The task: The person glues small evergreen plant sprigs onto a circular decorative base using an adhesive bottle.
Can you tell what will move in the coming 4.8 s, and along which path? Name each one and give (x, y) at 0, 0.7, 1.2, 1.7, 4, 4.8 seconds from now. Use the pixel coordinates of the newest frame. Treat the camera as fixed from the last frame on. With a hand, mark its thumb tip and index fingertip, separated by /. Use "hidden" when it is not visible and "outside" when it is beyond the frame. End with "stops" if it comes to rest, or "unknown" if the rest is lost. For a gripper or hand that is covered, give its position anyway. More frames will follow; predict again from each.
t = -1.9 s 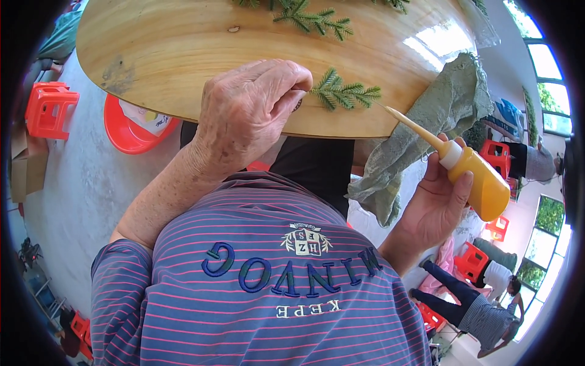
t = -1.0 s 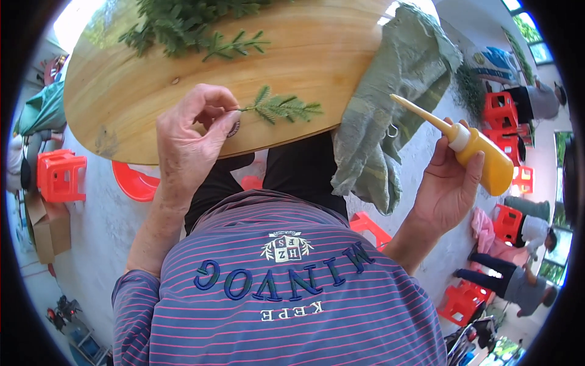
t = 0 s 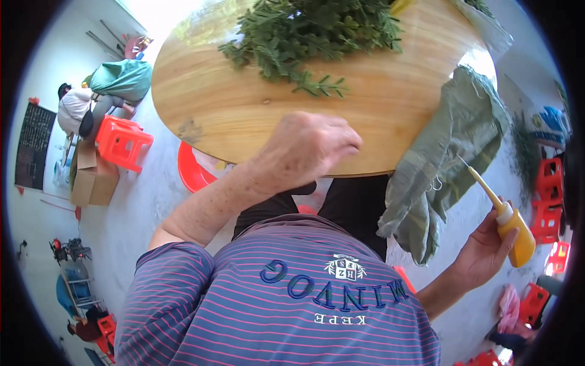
yellow glue bottle with long nozzle: (514, 231) (481, 191) (467, 179) hidden hidden hidden
small evergreen sprig: (319, 86) (315, 84) (324, 120) (332, 130) hidden (330, 129)
left hand: (348, 147)/(351, 141) (278, 90)/(275, 87) (269, 121)/(269, 116) (277, 133)/(275, 127) unknown
right hand: (513, 235)/(512, 210) (484, 199)/(479, 169) (472, 186)/(465, 157) unknown

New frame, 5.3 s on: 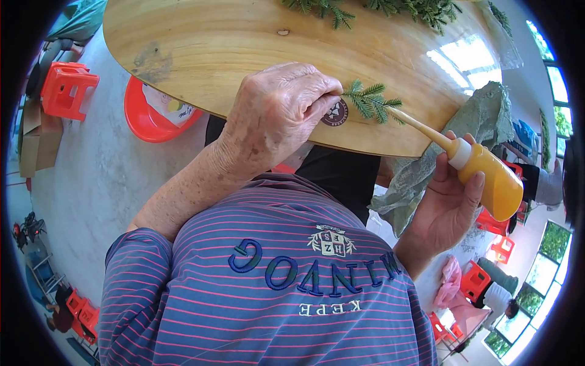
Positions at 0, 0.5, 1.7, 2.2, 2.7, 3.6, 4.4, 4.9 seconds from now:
yellow glue bottle with long nozzle: (484, 175) hidden (491, 192) (490, 193) (490, 195) (498, 251) (507, 261) (505, 281)
small evergreen sprig: (372, 101) (376, 103) (382, 107) (383, 109) (384, 109) (480, 215) hidden hidden
left hand: (329, 96)/(332, 88) (332, 98)/(336, 90) (336, 98)/(342, 92) (338, 99)/(344, 93) (337, 98)/(343, 92) (477, 200)/(482, 198) unknown

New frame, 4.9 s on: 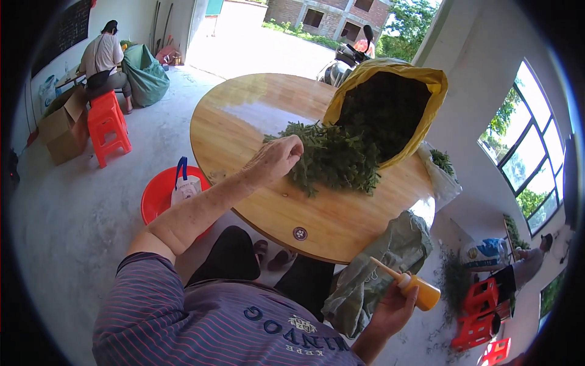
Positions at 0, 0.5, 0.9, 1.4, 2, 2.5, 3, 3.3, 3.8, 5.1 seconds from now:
yellow glue bottle with long nozzle: (418, 290) (404, 284) (397, 278) (398, 273) (383, 260) (385, 256) (375, 249) (371, 246) (364, 243) (356, 239)
small evergreen sprig: hidden hidden hidden (343, 147) (314, 228) (316, 225) (312, 222) (309, 221) (306, 220) (304, 219)
left hand: (301, 158)/(299, 151) (268, 169)/(265, 163) (293, 147)/(291, 145) (336, 142)/(335, 140) (299, 218)/(300, 215) (299, 223)/(301, 218) (294, 221)/(298, 217) (293, 221)/(296, 216) (291, 219)/(294, 216) (290, 221)/(290, 216)
right hand: (419, 291)/(415, 278) (406, 285)/(400, 270) (397, 278)/(392, 266) (398, 274)/(393, 263) (384, 261)/(384, 251) (386, 257)/(383, 247) (377, 250)/(373, 241) (373, 246)/(370, 238) (366, 243)/(363, 236) (356, 239)/(355, 231)

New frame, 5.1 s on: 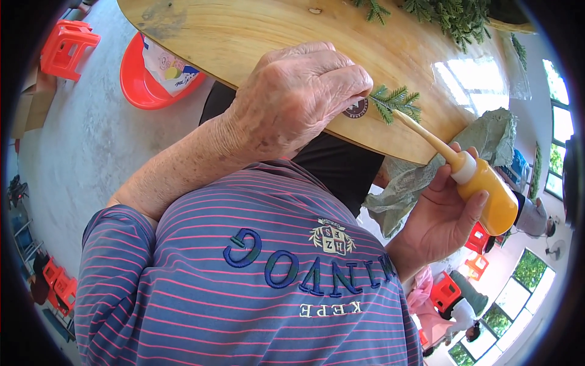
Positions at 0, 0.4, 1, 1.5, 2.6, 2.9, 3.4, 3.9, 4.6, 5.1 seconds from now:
yellow glue bottle with long nozzle: (482, 189) (481, 187) (481, 189) (482, 192) (486, 200) (488, 204) stops
small evergreen sprig: (393, 102) (392, 100) (392, 101) (396, 103) hidden hidden (401, 111) (403, 112) stops
right hand: (486, 199)/(480, 162) (485, 196)/(479, 160) (484, 196)/(479, 161) (485, 198)/(482, 166) (488, 206)/(486, 173) (491, 211)/(488, 178) (490, 212)/(487, 180) (490, 212)/(488, 181) (493, 219)/(492, 188) (490, 214)/(490, 184)

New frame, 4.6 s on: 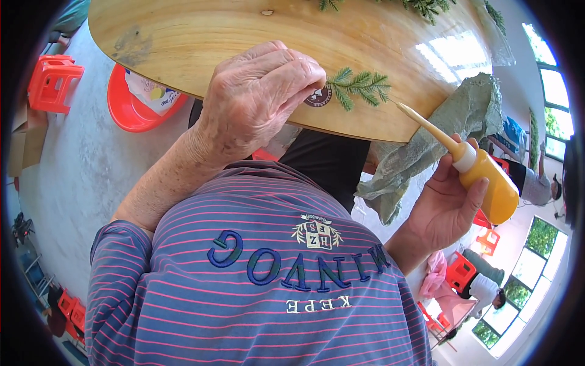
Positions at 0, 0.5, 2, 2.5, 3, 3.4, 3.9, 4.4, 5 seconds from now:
small evergreen sprig: (358, 87) (360, 88) (377, 92) stops
left hand: (307, 79)/(313, 77) (308, 82)/(316, 79) (323, 85)/(335, 83) (324, 85)/(336, 85) unknown
right hand: (486, 185)/(480, 152) (481, 180)/(477, 148) (485, 176)/(487, 154) stops

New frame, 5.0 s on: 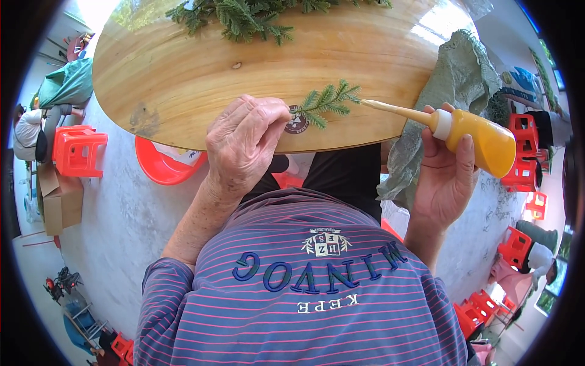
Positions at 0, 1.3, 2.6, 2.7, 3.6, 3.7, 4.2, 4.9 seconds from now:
yellow glue bottle with long nozzle: (473, 139) (477, 141) (520, 201) (516, 190) (488, 153) (491, 160) (504, 217) (495, 276)
left hand: (281, 116)/(283, 114) (282, 117)/(285, 116) (381, 43)/(384, 33) outside outside outside (215, 6)/(213, 7) (270, 67)/(267, 56)
right hand: (470, 139)/(466, 111) (475, 141)/(472, 116) (523, 207)/(518, 180) (520, 197)/(512, 167) (494, 158)/(478, 126) (497, 163)/(482, 131) (509, 221)/(503, 195) (500, 280)/(502, 257)

